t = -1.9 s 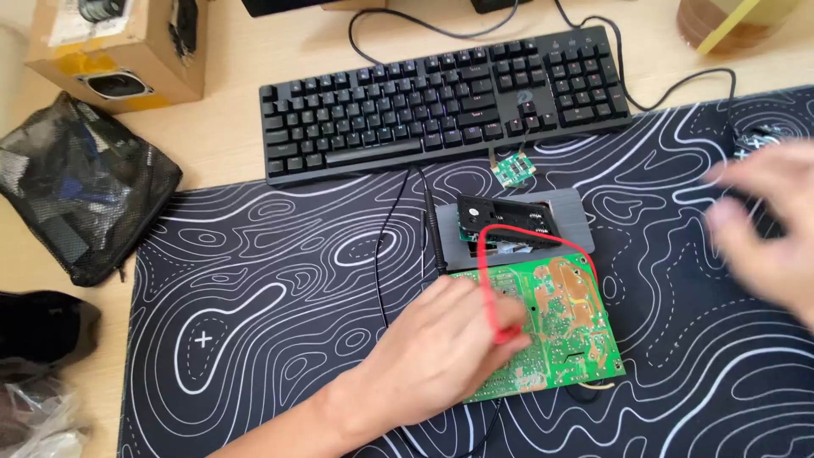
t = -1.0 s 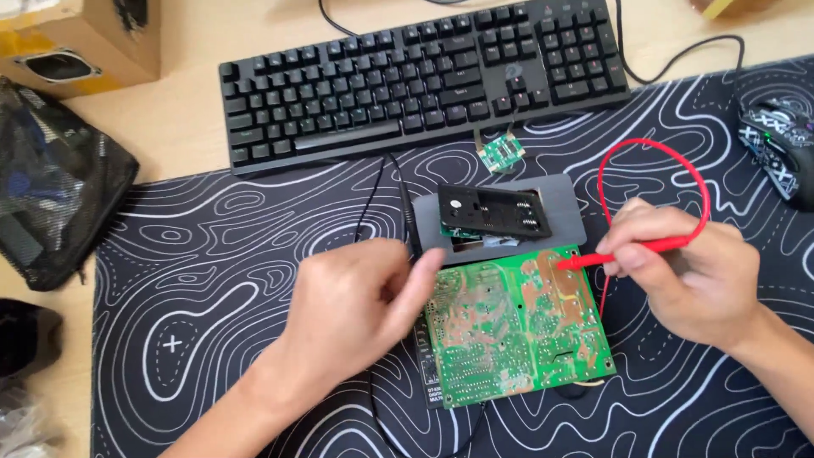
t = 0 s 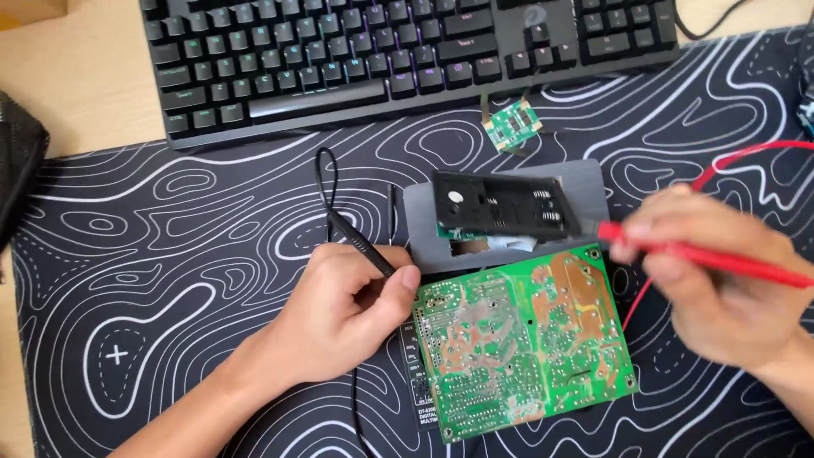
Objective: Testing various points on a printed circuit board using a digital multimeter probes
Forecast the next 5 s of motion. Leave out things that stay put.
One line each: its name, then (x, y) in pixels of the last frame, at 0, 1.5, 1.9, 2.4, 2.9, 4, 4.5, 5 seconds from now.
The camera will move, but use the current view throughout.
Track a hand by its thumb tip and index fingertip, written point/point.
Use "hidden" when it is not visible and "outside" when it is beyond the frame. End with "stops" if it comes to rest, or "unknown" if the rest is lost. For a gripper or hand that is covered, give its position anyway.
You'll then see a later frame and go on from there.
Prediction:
red multimeter probe: (700, 256) (601, 181) (637, 183) (630, 273) (622, 321) (549, 284) (562, 297) (612, 319)
black multimeter probe: (365, 248) (367, 240) (367, 239) (362, 245) (362, 239) stops
black plastic device with open battery compartment: (504, 206) (523, 214) stops
left hand: (416, 273)/(365, 319) (415, 270)/(374, 309) (413, 269)/(374, 307) (419, 276)/(343, 321) (422, 267)/(372, 311) (426, 267)/(379, 310) (426, 272)/(371, 315) (426, 273)/(388, 314)
right hand: (660, 266)/(638, 232) (563, 240)/(537, 172) (589, 217)/(579, 137) (591, 288)/(581, 264) (581, 345)/(551, 303) (509, 312)/(508, 287) (516, 320)/(511, 293) (550, 321)/(557, 312)

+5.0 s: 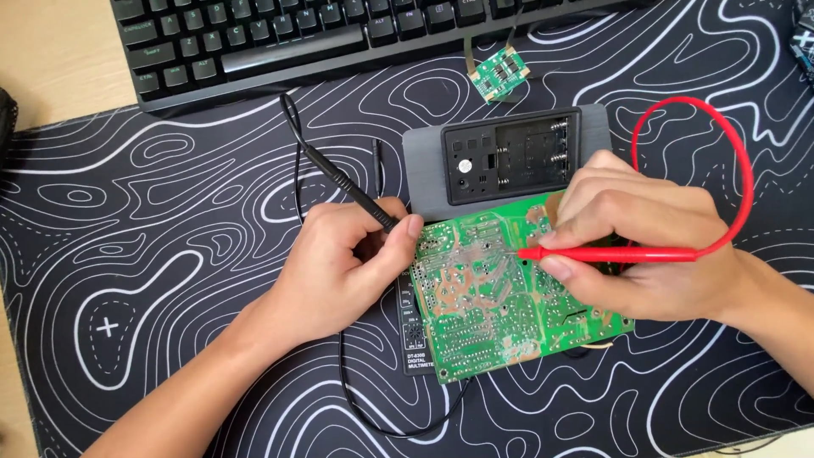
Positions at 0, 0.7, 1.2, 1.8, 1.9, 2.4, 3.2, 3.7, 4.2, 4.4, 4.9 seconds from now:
red multimeter probe: (605, 254) (605, 287) (606, 305) (609, 305) (603, 303) (603, 296) (596, 288) (592, 281) (587, 276) (586, 274) (603, 292)
right hand: (543, 263)/(550, 253) (548, 267)/(533, 260) (549, 286)/(532, 275) (548, 279)/(531, 274) (541, 283)/(530, 275) (548, 278)/(530, 271) (545, 273)/(524, 260) (537, 264)/(522, 251) (532, 261)/(517, 244) (528, 253)/(511, 241) (547, 274)/(526, 262)

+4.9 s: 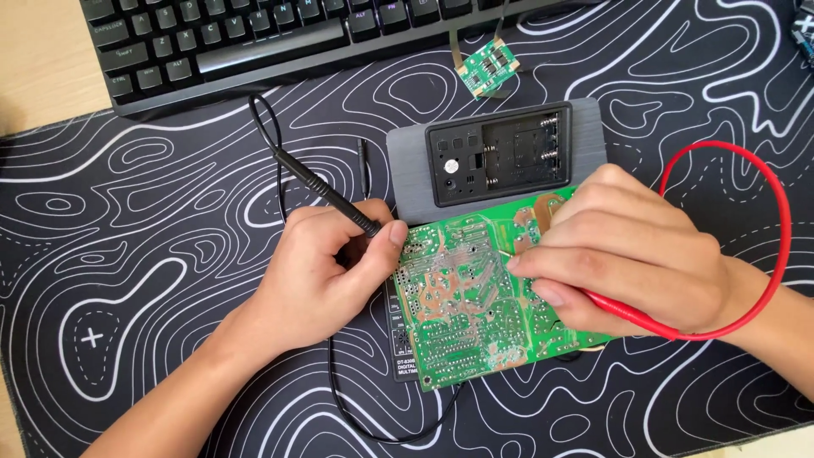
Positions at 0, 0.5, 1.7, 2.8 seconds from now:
red multimeter probe: (595, 299) (694, 268) (688, 262) (451, 401)
black multimeter probe: (328, 193) (329, 197) (325, 196) (327, 211)
left hand: (400, 229)/(373, 273) (402, 231)/(370, 275) (399, 233)/(342, 270) (524, 366)/(545, 372)
right hand: (537, 280)/(516, 266) (619, 241)/(591, 256) (614, 226)/(600, 266) (509, 393)/(467, 316)

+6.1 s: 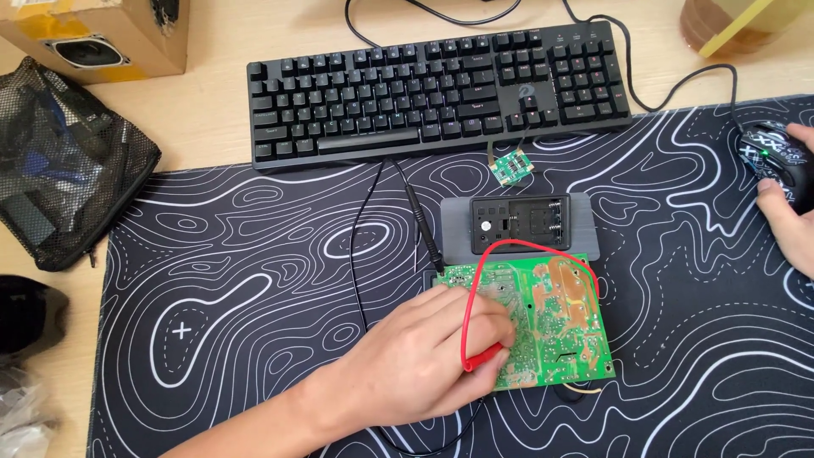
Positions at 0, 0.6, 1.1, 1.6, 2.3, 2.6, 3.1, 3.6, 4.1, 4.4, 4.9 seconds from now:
red multimeter probe: (483, 358) (484, 358) (548, 334) (613, 286) (592, 265) (576, 256) (546, 226) (559, 228) (601, 210) (604, 235) (561, 298)
black multimeter probe: (422, 225) (422, 225) (422, 225) (422, 225) (404, 221) stops
left hand: (504, 349)/(502, 341) (499, 341)/(496, 345) (529, 327)/(518, 332) (465, 277)/(410, 308) (436, 253)/(426, 297) (436, 252)/(423, 298) (438, 253)/(412, 297) (437, 254)/(407, 295) (436, 254)/(413, 298) stops

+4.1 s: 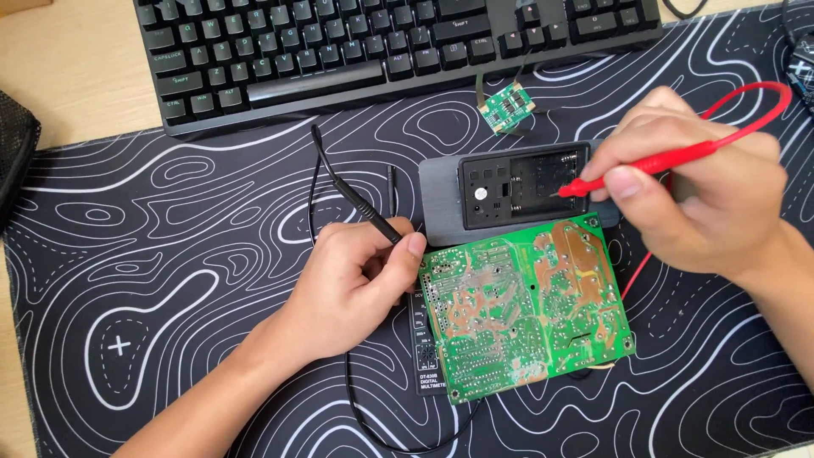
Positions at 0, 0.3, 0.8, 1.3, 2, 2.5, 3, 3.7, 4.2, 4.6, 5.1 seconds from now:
red multimeter probe: (633, 170) (639, 208) (584, 299) (585, 330) (574, 294) (575, 273) (547, 255) (534, 310) (549, 269) stops
right hand: (613, 169)/(592, 169) (614, 212)/(589, 214) (550, 302)/(544, 299) (552, 331)/(540, 322) (534, 306)/(529, 293) (539, 283)/(536, 270) (513, 284)/(510, 258) (494, 303)/(503, 278) (501, 290)/(511, 265) stops

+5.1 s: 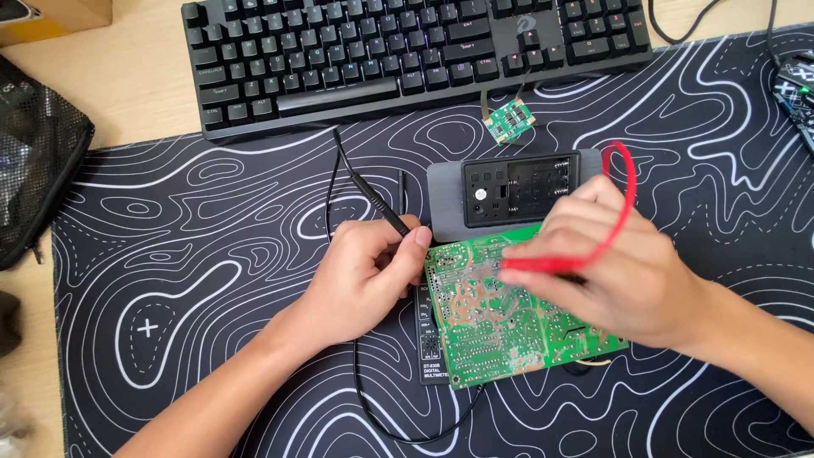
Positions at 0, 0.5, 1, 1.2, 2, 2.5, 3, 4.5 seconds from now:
red multimeter probe: (541, 265) (548, 245) (557, 256) (566, 256) (527, 231) (532, 237) (570, 305) (605, 301)
right hand: (501, 287)/(511, 260) (508, 275)/(510, 256) (524, 283)/(503, 254) (531, 280)/(507, 255) (500, 275)/(516, 262) (498, 274)/(509, 259) (515, 300)/(512, 286) (547, 282)/(546, 294)

